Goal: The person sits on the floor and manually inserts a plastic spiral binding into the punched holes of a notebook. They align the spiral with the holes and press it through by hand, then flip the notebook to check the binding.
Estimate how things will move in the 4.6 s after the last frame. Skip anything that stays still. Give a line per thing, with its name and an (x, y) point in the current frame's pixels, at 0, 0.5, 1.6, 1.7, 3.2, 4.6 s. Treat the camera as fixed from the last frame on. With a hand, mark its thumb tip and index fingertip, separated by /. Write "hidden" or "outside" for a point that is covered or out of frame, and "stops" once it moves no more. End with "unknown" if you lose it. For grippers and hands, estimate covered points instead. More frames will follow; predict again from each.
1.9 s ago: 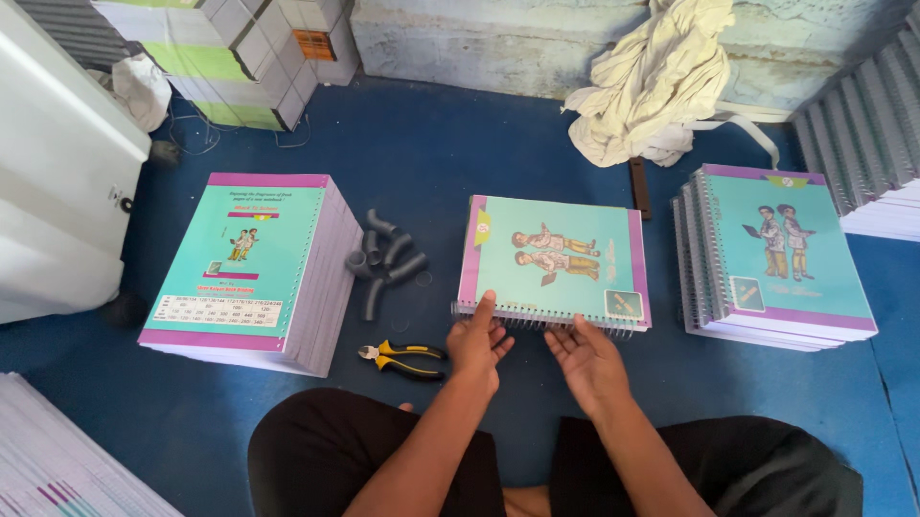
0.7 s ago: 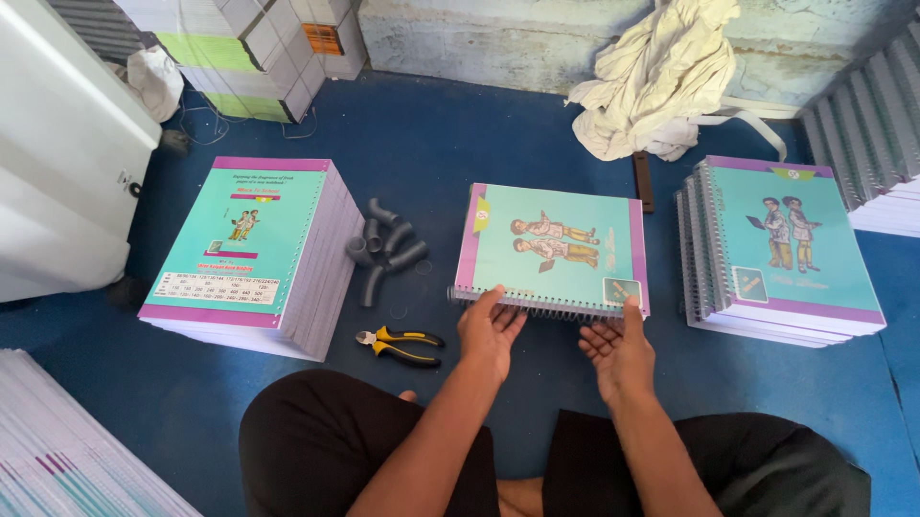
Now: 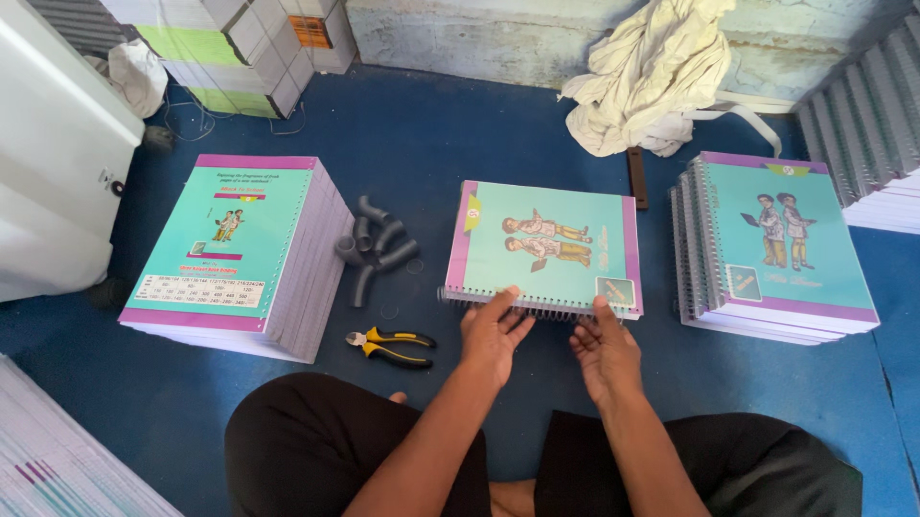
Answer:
left hand: (512, 290)/(503, 288) (521, 285)/(520, 297) (485, 280)/(496, 289) (480, 289)/(488, 293) (471, 276)/(459, 289) (499, 289)/(489, 295)
right hand: (598, 299)/(593, 312) (581, 309)/(577, 300) (577, 301)/(570, 304) (578, 295)/(571, 309) (582, 306)/(580, 296) (592, 299)/(582, 300)

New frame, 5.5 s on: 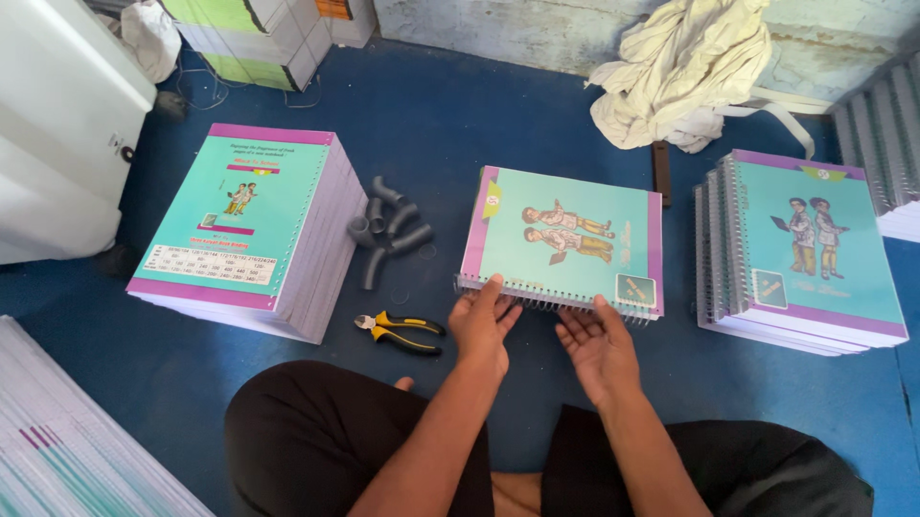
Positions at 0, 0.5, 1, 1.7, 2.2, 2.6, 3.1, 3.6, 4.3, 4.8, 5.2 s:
left hand: (497, 279)/(491, 287) (494, 271)/(500, 278) (538, 287)/(530, 297) (488, 278)/(495, 281) (491, 283)/(490, 280) (489, 268)/(493, 287) (510, 283)/(505, 287) (495, 277)/(501, 279) (487, 272)/(497, 277) (487, 276)/(470, 283) (471, 275)/(466, 274)
right hand: (600, 299)/(587, 300) (589, 302)/(583, 306) (609, 301)/(590, 301) (651, 308)/(626, 304) (661, 301)/(622, 314) (650, 313)/(629, 310) (657, 304)/(624, 310) (617, 305)/(609, 309) (590, 307)/(591, 300) (600, 300)/(586, 304) (597, 303)/(585, 302)

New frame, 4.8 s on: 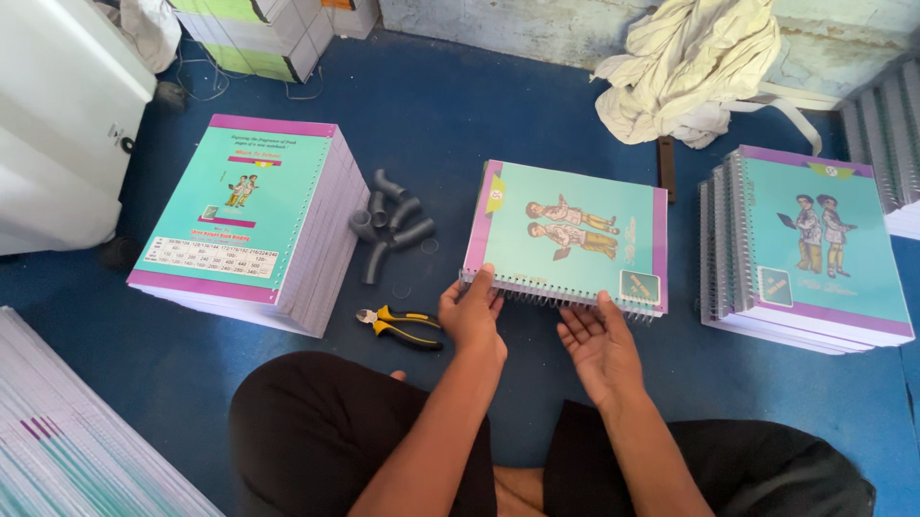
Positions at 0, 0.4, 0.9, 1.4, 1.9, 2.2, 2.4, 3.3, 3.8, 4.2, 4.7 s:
left hand: (488, 270)/(471, 277) (472, 268)/(467, 268) (487, 255)/(486, 265) (521, 274)/(501, 279) (477, 276)/(456, 281) (475, 262)/(462, 270) (473, 270)/(456, 272) (534, 274)/(525, 289) (490, 276)/(489, 270) (497, 259)/(496, 282) (488, 265)/(488, 281)
right hand: (603, 295)/(588, 299) (600, 299)/(588, 297) (597, 300)/(587, 295) (598, 304)/(592, 294) (596, 303)/(590, 295) (597, 302)/(590, 294) (598, 302)/(591, 295) (609, 301)/(609, 292) (628, 295)/(613, 296) (617, 303)/(618, 291) (632, 294)/(613, 298)

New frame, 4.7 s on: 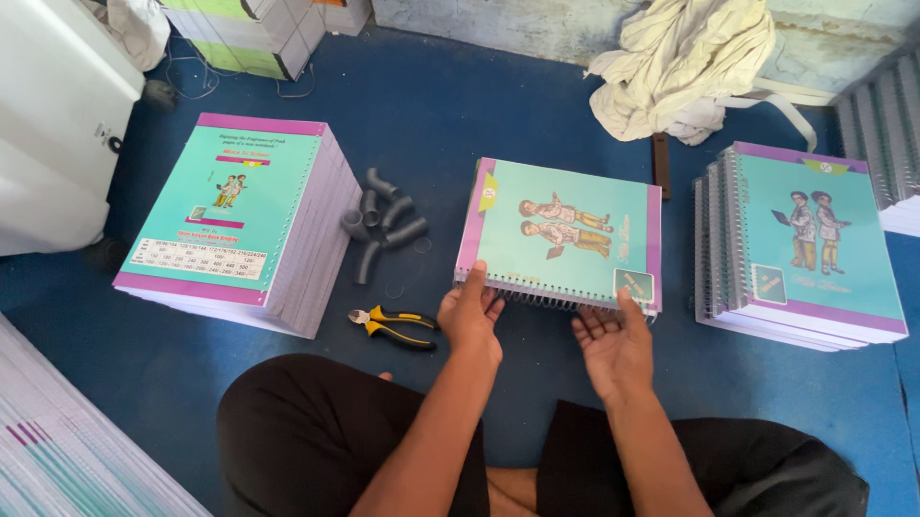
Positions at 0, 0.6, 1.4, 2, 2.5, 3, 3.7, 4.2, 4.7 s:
left hand: (479, 265)/(479, 281) (481, 272)/(483, 272) (470, 274)/(478, 269) (481, 265)/(488, 269) (507, 269)/(497, 290) (486, 276)/(485, 267) (476, 272)/(478, 264) (480, 261)/(488, 272) (485, 260)/(485, 283)
right hand: (624, 293)/(605, 297) (633, 291)/(606, 304) (655, 297)/(623, 306) (622, 302)/(615, 298) (601, 301)/(594, 291) (610, 288)/(594, 309) (610, 292)/(598, 303) (615, 300)/(607, 295) (625, 298)/(613, 294)

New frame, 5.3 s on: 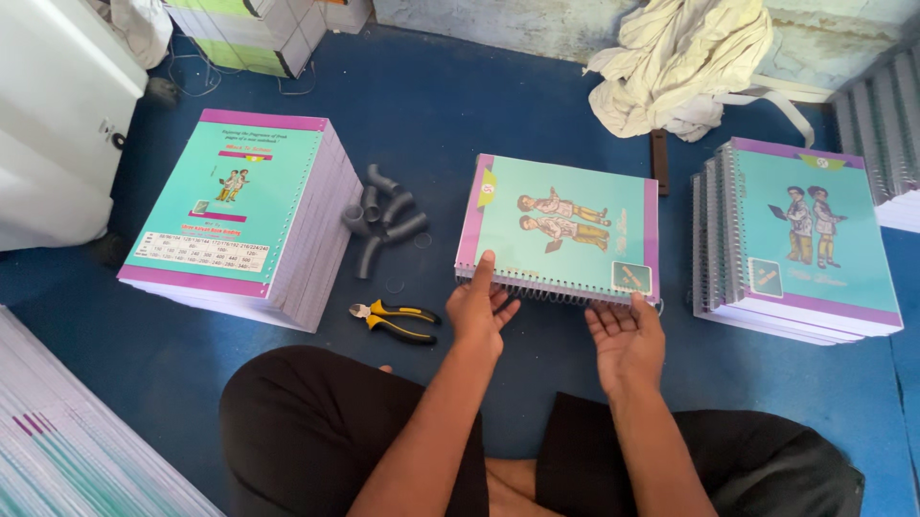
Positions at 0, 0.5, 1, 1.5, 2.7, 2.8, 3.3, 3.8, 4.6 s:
teal and purple notebook: (561, 225) (561, 228) (584, 237) (593, 241) (582, 307) (582, 304) (586, 301) (583, 298) (567, 290)
clear plastic spiral coil: (558, 287) (560, 289) (591, 269) (601, 259) (587, 282) (586, 281) (592, 275) (588, 274) (581, 269)
left hand: (488, 255)/(492, 277) (457, 261)/(447, 253) (479, 259)/(481, 218) (490, 250)/(479, 220) (502, 298)/(478, 248) (508, 296)/(480, 249) (509, 288)/(488, 258) (490, 292)/(476, 235) (693, 315)/(687, 293)
right hand: (640, 294)/(623, 291) (661, 291)/(645, 292) (683, 317)/(718, 264) (686, 298)/(717, 275) (643, 321)/(662, 294) (639, 320)/(664, 288) (649, 312)/(672, 292) (666, 321)/(690, 271) (672, 318)/(695, 274)

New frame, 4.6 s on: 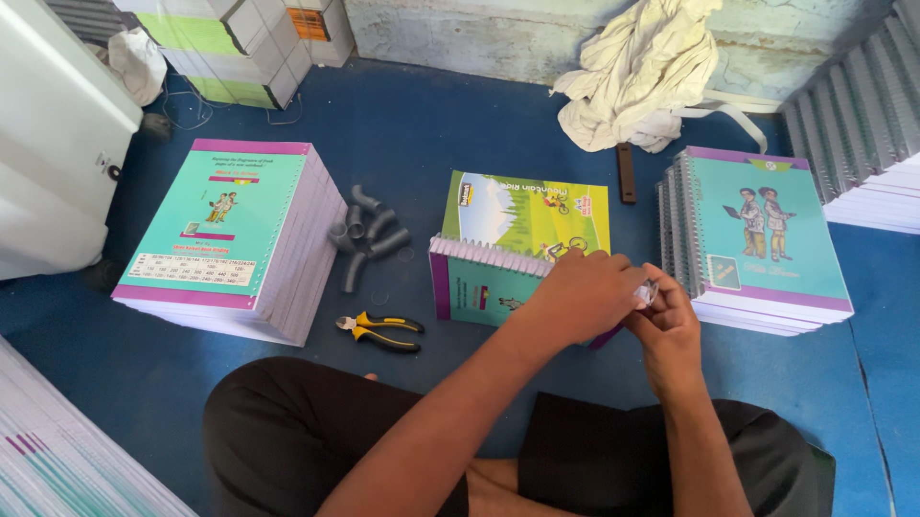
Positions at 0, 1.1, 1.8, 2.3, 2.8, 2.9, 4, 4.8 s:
left hand: (639, 301)/(633, 281) (638, 296)/(646, 277) (642, 295)/(642, 280) (645, 294)/(646, 274) (636, 297)/(653, 282) (637, 294)/(645, 276) (638, 301)/(637, 276) (453, 273)/(415, 207)
right hand: (626, 307)/(645, 265) (654, 296)/(646, 291) (652, 294)/(646, 298) (661, 291)/(655, 288) (662, 288)/(655, 285) (664, 289)/(655, 285) (655, 283)/(650, 271) (605, 303)/(623, 271)

